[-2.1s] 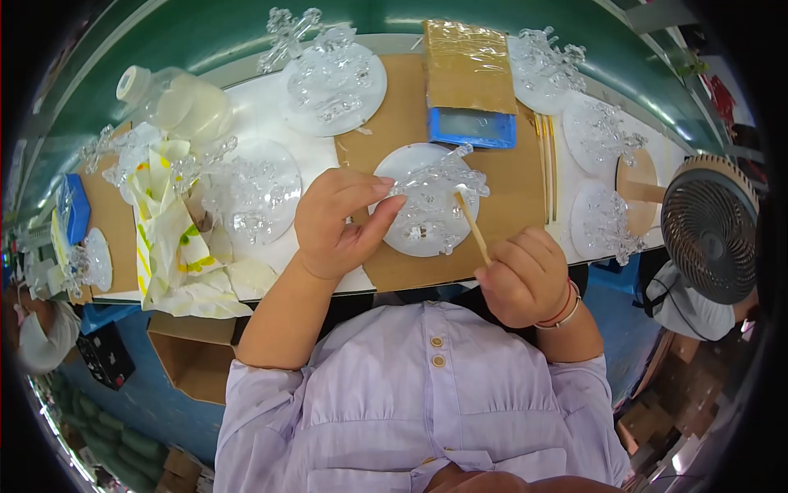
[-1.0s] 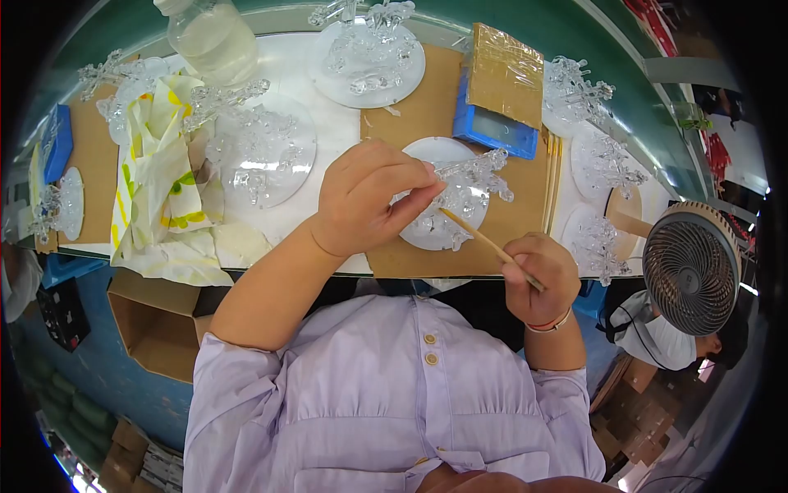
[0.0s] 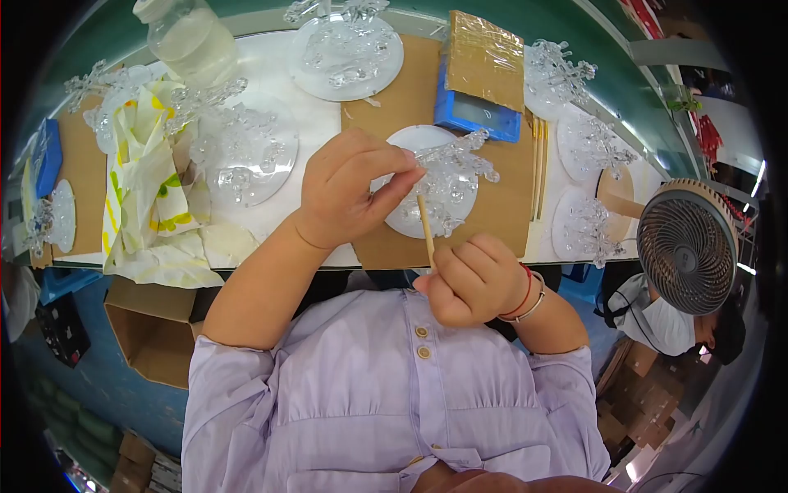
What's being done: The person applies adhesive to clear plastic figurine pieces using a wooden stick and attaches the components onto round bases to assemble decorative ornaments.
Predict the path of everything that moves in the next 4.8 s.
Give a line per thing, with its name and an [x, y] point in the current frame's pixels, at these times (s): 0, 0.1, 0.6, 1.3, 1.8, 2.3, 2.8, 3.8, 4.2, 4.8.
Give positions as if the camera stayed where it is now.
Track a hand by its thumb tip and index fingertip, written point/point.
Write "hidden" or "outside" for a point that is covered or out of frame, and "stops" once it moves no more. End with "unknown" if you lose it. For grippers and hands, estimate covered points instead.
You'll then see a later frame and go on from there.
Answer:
wooden glue brush: [428, 237] [437, 237] [456, 203] [472, 201] [489, 182] [500, 211] [494, 221] [545, 210] [550, 221] [547, 224]
left hand: [417, 170]/[410, 160] [415, 170]/[408, 159] [406, 170]/[408, 155] [414, 176]/[418, 154] [414, 173]/[424, 153] [411, 173]/[422, 156] [416, 174]/[416, 157] [403, 169]/[404, 149] [397, 167]/[391, 145] [393, 165]/[384, 140]
right hand: [419, 269]/[451, 281] [428, 277]/[463, 285] [454, 222]/[477, 230] [469, 224]/[481, 221] [489, 178]/[505, 177] [510, 221]/[520, 227] [491, 239]/[512, 244] [556, 220]/[563, 217] [559, 235]/[567, 228] [552, 233]/[558, 232]

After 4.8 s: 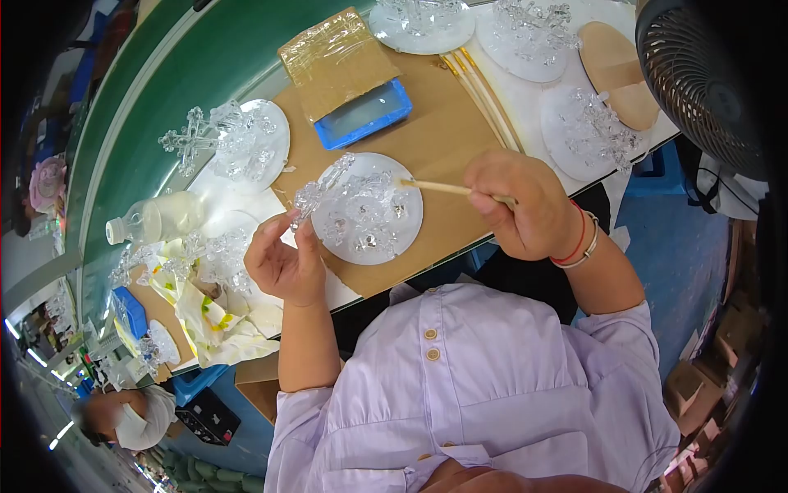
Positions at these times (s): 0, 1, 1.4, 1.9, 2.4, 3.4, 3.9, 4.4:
wooden glue brush: [458, 190] [431, 85] [472, 168] [448, 166] [447, 178] [451, 228] [454, 251] [462, 248]
clear cross figurine on round white base: [359, 206] [339, 208] [343, 206] [344, 205] [345, 205] [344, 213] [347, 217] [350, 234]
left hand: [304, 224]/[267, 224] [293, 225]/[249, 225] [291, 226]/[257, 223] [293, 222]/[254, 222] [292, 222]/[253, 222] [291, 226]/[252, 225] [295, 229]/[250, 220] [299, 257]/[248, 238]
right hand: [476, 194]/[478, 189] [447, 79]/[454, 70] [515, 165]/[520, 157] [471, 162]/[474, 156] [467, 168]/[472, 165] [469, 225]/[473, 225] [469, 249]/[475, 250] [476, 245]/[482, 246]

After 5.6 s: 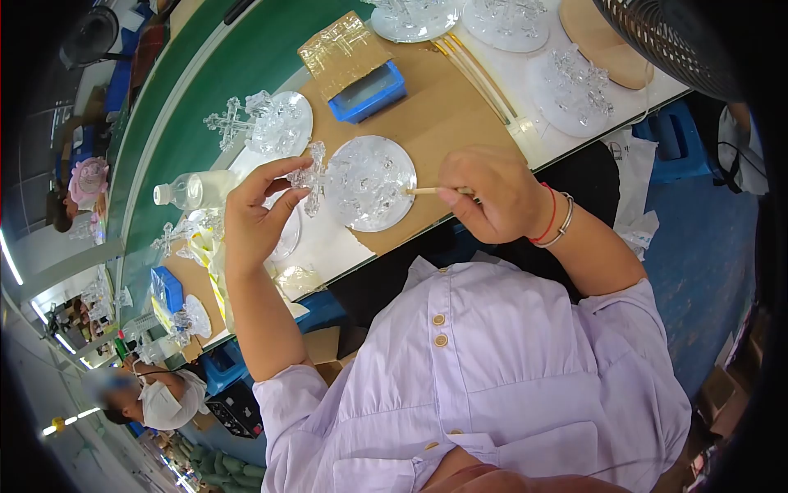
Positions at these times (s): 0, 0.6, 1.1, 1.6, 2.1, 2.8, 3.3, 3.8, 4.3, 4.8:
wooden glue brush: [440, 191] [447, 167] [446, 186] [440, 191] [449, 194] [445, 162] [447, 187] [449, 173] [423, 56] [399, 55]
clear cross figurine on round white base: [358, 184] [357, 190] [356, 191] [356, 192] [355, 194] [365, 199] [366, 200] [365, 200] [355, 189] [352, 187]
left hand: [303, 192]/[302, 161] [312, 215]/[291, 193] [312, 216]/[289, 194] [314, 215]/[290, 195] [316, 217]/[293, 198] [341, 236]/[314, 224] [350, 238]/[320, 229] [349, 241]/[326, 227] [349, 226]/[322, 215] [350, 230]/[326, 216]
right hand: [447, 187]/[452, 185] [467, 169]/[465, 161] [465, 181]/[463, 178] [460, 189]/[460, 189] [470, 189]/[468, 187] [461, 160]/[463, 152] [463, 184]/[463, 180] [465, 166]/[468, 163] [447, 39]/[453, 36] [404, 45]/[413, 42]

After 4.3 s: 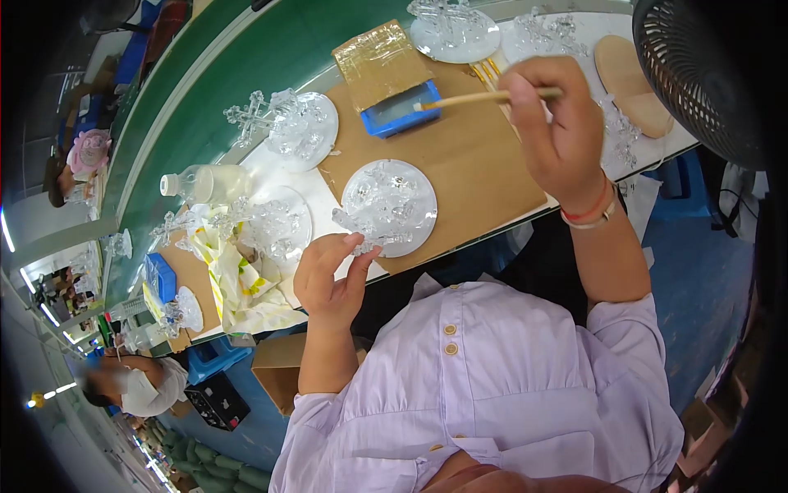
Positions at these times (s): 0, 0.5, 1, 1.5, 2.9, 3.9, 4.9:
wooden glue brush: [488, 96] [459, 87] [471, 191] [465, 185] [474, 233] [480, 250] [481, 254]
clear cross figurine on round white base: [384, 212] [381, 209] [384, 209] [383, 209] [393, 219] [399, 225] [399, 226]
left hand: [372, 247]/[350, 236] [373, 251]/[354, 236] [371, 251]/[349, 234] [369, 252]/[348, 233] [385, 254]/[364, 231] stops
right hand: [516, 85]/[521, 82] [467, 78]/[476, 77] [490, 186]/[492, 180] [482, 177]/[484, 173] [487, 247]/[494, 248] [496, 253]/[499, 252] [496, 255]/[497, 256]

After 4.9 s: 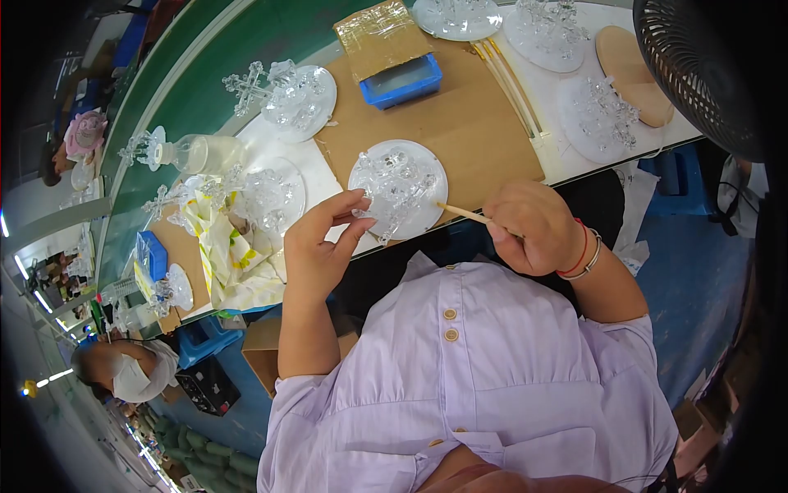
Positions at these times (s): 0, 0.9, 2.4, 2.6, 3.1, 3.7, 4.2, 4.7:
wooden glue brush: [479, 218] [494, 186] [482, 209] [502, 192] [502, 186] [483, 230] [484, 229] [495, 217]
clear cross figurine on round white base: [395, 192] [406, 185] hidden [411, 176] stops
left hand: [369, 220]/[359, 192] [400, 219]/[385, 201] unknown
right hand: [495, 220]/[496, 219] [509, 194]/[513, 192] [500, 215]/[503, 214] [517, 198]/[521, 196] [516, 192]/[519, 189] [503, 233]/[505, 236] [497, 234]/[504, 235] [513, 210]/[513, 205]

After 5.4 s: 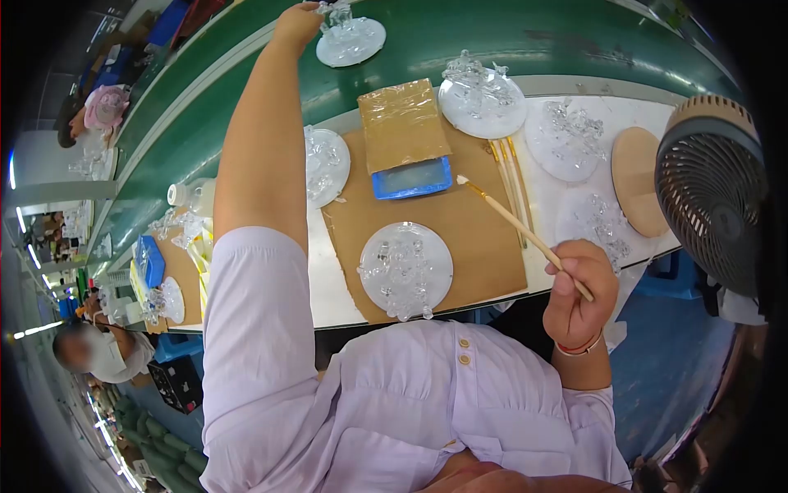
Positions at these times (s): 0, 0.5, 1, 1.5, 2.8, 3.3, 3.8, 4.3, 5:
wooden glue brush: [527, 233] [508, 236] [514, 240] [497, 246] [510, 247] [489, 304] [490, 313] [475, 333] [491, 291]
clear cross figurine on round white base: [405, 271] [405, 271] [405, 271] [405, 271] [408, 257] [407, 249] [412, 252] stops
clear cross figurine on round white base: [347, 36] [166, 126] [158, 316] [179, 301] [191, 313] stops
right hand: [560, 273]/[570, 257] [558, 279]/[562, 262] [561, 280]/[564, 263] [540, 273]/[544, 263] [531, 264]/[535, 260] [506, 314]/[509, 313] [507, 323]/[509, 321] [492, 342]/[492, 344] [506, 300]/[508, 297]

